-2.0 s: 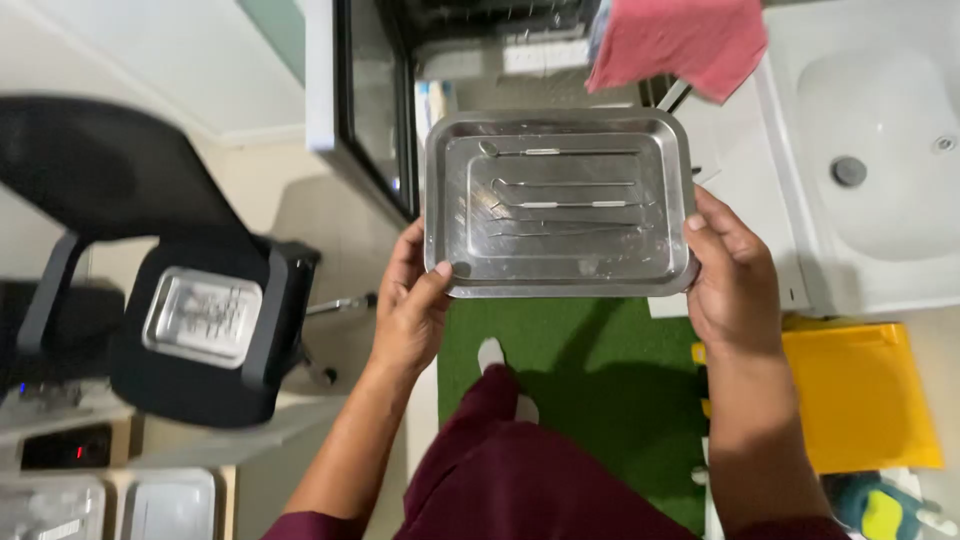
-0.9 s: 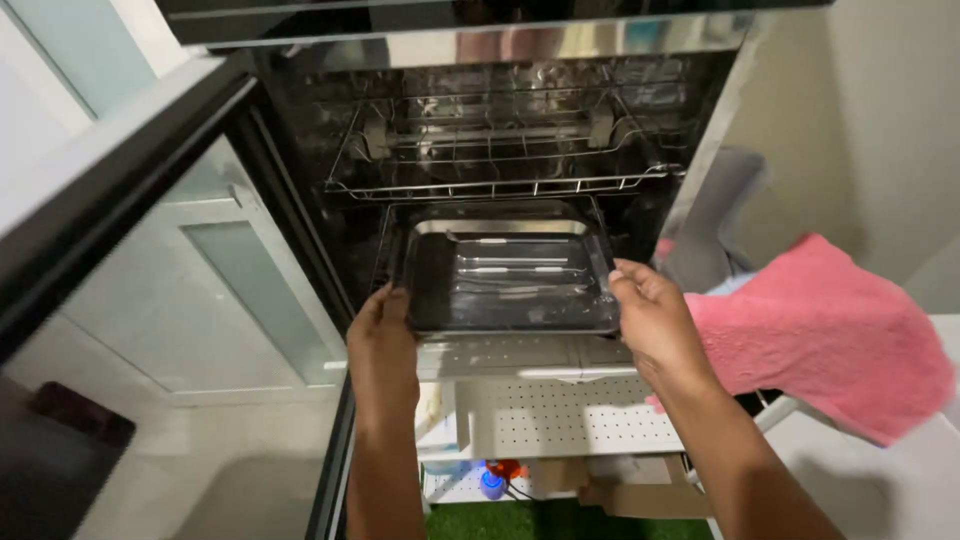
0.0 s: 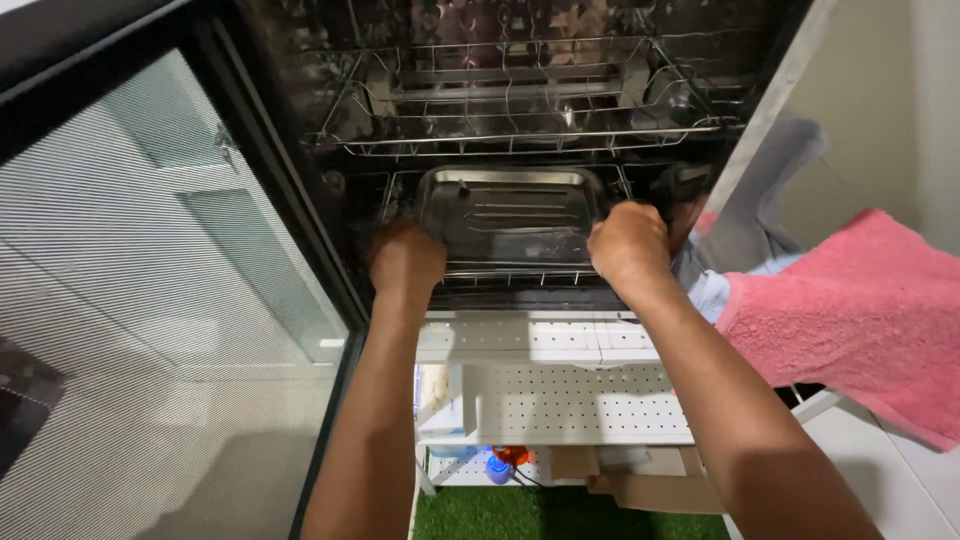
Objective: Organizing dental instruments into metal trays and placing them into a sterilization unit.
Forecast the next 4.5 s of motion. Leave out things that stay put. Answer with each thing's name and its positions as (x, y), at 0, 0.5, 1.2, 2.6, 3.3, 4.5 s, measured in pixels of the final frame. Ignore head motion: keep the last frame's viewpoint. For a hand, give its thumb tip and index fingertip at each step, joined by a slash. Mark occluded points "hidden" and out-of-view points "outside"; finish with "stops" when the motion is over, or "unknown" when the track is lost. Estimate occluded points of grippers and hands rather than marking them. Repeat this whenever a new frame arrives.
steel tray with a few dental probes: (510, 216) (515, 207) (477, 266) hidden hidden hidden
left hand: (425, 243)/(420, 243) (431, 240)/(423, 246) (384, 286)/(380, 301) unknown
right hand: (596, 223)/(614, 235) (595, 223)/(612, 231) (555, 270)/(571, 271) unknown

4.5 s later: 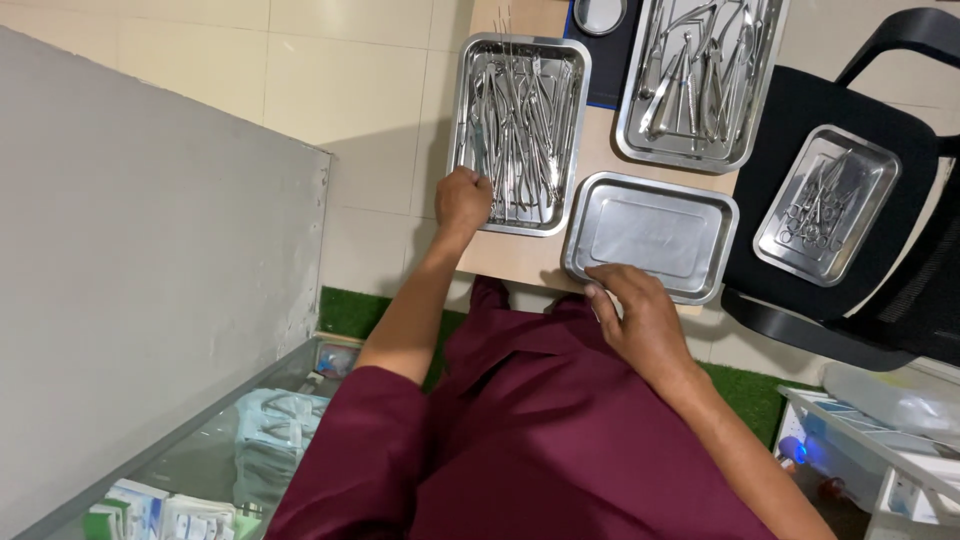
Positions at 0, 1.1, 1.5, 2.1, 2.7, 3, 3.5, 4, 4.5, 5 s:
thick-handled steel dental instrument: hidden hidden (476, 134) (620, 187) (721, 113) (735, 60) (733, 57) hidden hidden hidden
left hand: (482, 178)/(475, 179) (487, 131)/(482, 128) (472, 133)/(472, 121) (601, 209)/(608, 189) (633, 214)/(637, 188) (546, 231)/(542, 213) (529, 223)/(523, 207) (531, 159)/(524, 148) (528, 100)/(523, 107) (522, 102)/(525, 120)
right hand: (591, 289)/(589, 272) (594, 280)/(594, 262) (601, 283)/(602, 267) (642, 224)/(647, 206) (700, 120)/(706, 128) (715, 78)/(725, 77) (718, 84)/(734, 76) (593, 220)/(598, 211) (614, 249)/(623, 242) (603, 233)/(611, 227)

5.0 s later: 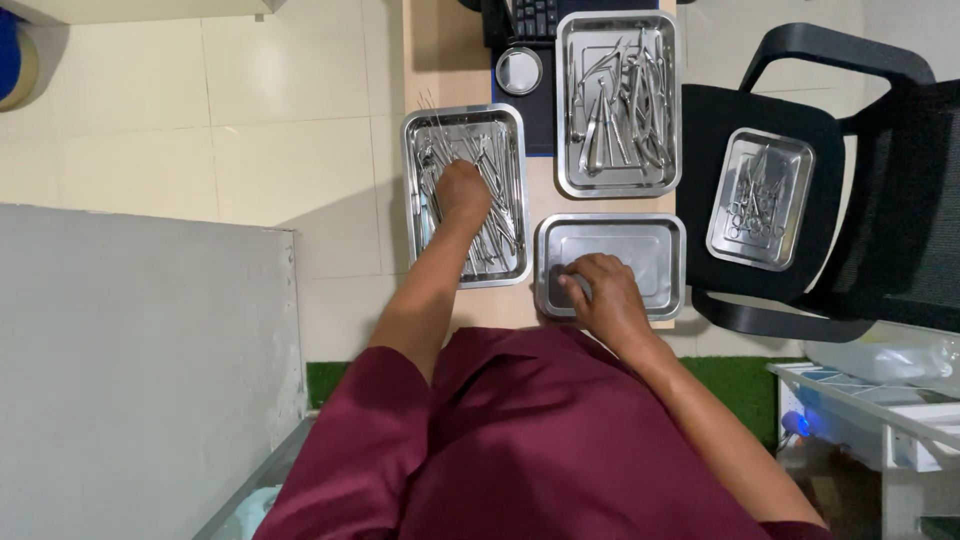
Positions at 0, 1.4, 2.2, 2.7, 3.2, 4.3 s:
flat steel dental instrument: (454, 162) (622, 159) (620, 122) hidden hidden hidden
long steel dental tweezers: hidden hidden hidden hidden (426, 139) (504, 177)
left hand: (464, 164)/(470, 179) (622, 192)/(637, 182) (516, 271)/(511, 250) (476, 225)/(471, 214) (445, 166)/(435, 133) (483, 174)/(489, 155)
right hand: (563, 282)/(569, 274) (638, 189)/(654, 168) (601, 151)/(618, 143) (585, 168)/(593, 162) (520, 257)/(522, 249) (537, 226)/(544, 207)

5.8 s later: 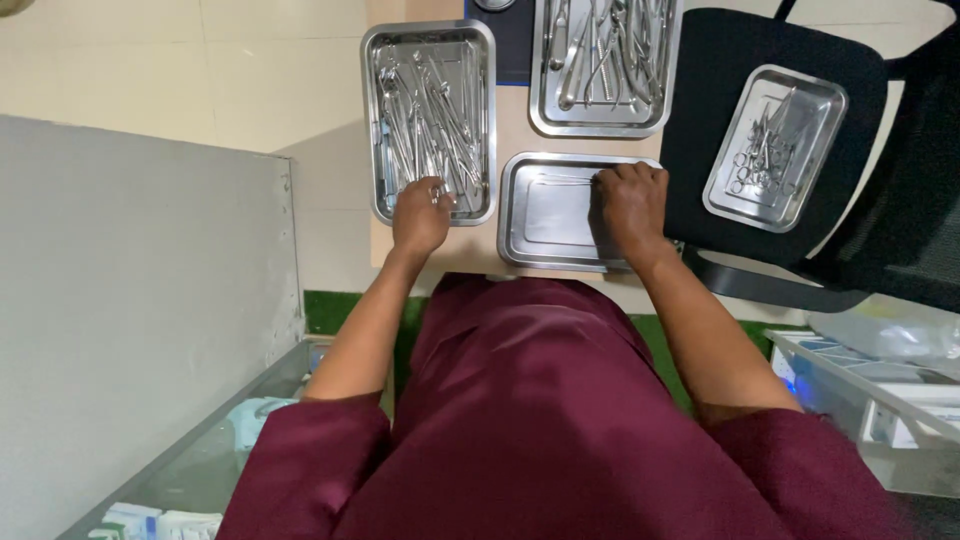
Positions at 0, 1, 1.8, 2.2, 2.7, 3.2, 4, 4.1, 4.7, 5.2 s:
slim steel dental instrument: hidden hidden hidden hidden (496, 186) (475, 184) (541, 161) (552, 164) stops
hooked steel dental probe: hidden hidden hidden hidden (481, 178) (468, 180) (531, 150) stops
left hand: (450, 196)/(438, 182) (434, 175)/(435, 169) (441, 150)/(439, 155) (431, 145)/(424, 155) (491, 161)/(504, 156) (483, 159)/(475, 173) (548, 161)/(542, 165) (552, 161)/(550, 161) stops
right hand: (602, 185)/(600, 177) (538, 208)/(543, 201) (537, 215)/(543, 207) (546, 218)/(551, 208) (520, 200)/(523, 188) (549, 185)/(551, 184) (548, 185)/(551, 188) (553, 182)/(555, 184) (561, 188)/(556, 186) (563, 185)/(554, 188)

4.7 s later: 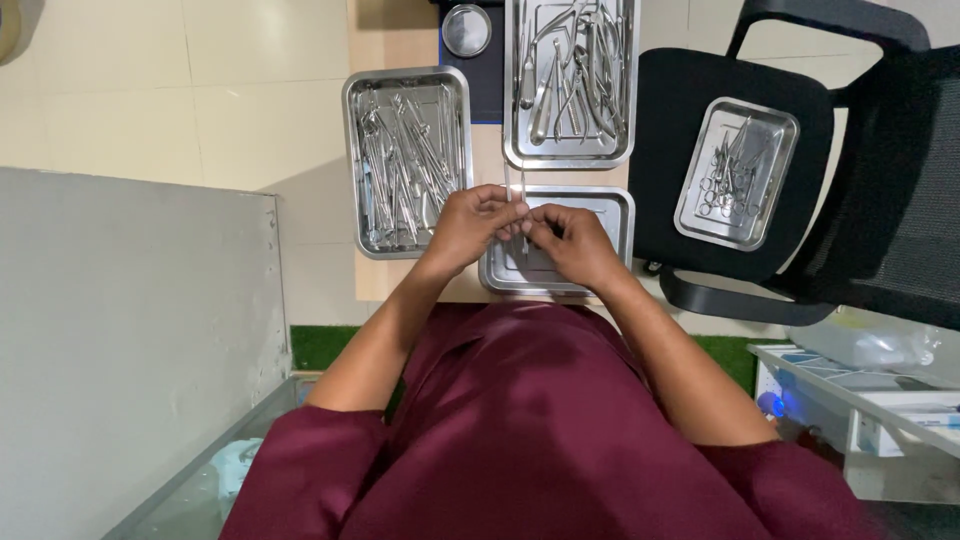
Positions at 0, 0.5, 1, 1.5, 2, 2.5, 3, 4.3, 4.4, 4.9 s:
slim steel dental instrument: (523, 207) (524, 210) (559, 184) (555, 169) (556, 98) (553, 92) hidden hidden hidden hidden
hooked steel dental probe: (509, 192) (505, 191) (484, 196) (473, 196) (443, 203) (447, 190) (503, 155) (584, 95) (582, 91) hidden
left hand: (521, 206)/(521, 207) (519, 208)/(520, 202) (497, 210)/(501, 197) (483, 210)/(484, 187) (450, 221)/(447, 195) (454, 210)/(450, 182) (508, 188)/(509, 156) (454, 238)/(442, 212) (446, 241)/(435, 218) (465, 234)/(455, 212)
right hand: (528, 227)/(524, 225) (530, 225)/(523, 228) (565, 176)/(554, 180) (556, 160)/(553, 171) (545, 102)/(544, 110) (537, 110)/(546, 102) (516, 171)/(513, 169) (570, 106)/(577, 110) (567, 106)/(577, 111) (566, 145)/(570, 146)

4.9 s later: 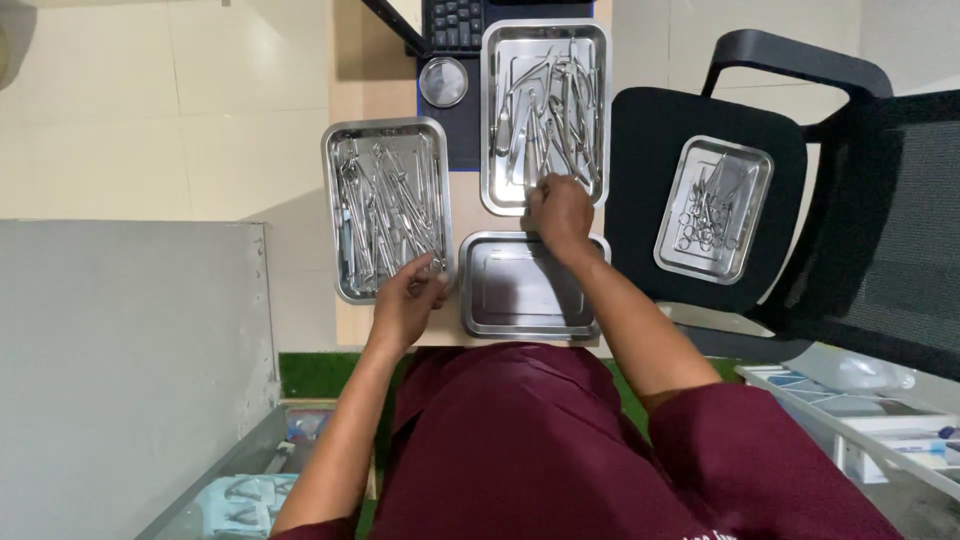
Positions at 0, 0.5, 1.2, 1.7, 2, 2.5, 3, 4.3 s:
thin double-ended dental probe: hidden hidden hidden hidden hidden (578, 146) (526, 188) (490, 232)
left hand: (441, 279)/(433, 256) (455, 269)/(446, 245) (451, 277)/(442, 255) (449, 276)/(440, 255) (445, 275)/(437, 254) (447, 276)/(437, 257) (474, 207)/(474, 187) (491, 226)/(499, 201)
right hand: (540, 188)/(544, 188) (557, 172)/(561, 147) (577, 137)/(579, 133) (569, 135)/(580, 137) (568, 143)/(582, 146) (578, 147)/(582, 152) (528, 198)/(531, 195) (489, 272)/(502, 269)

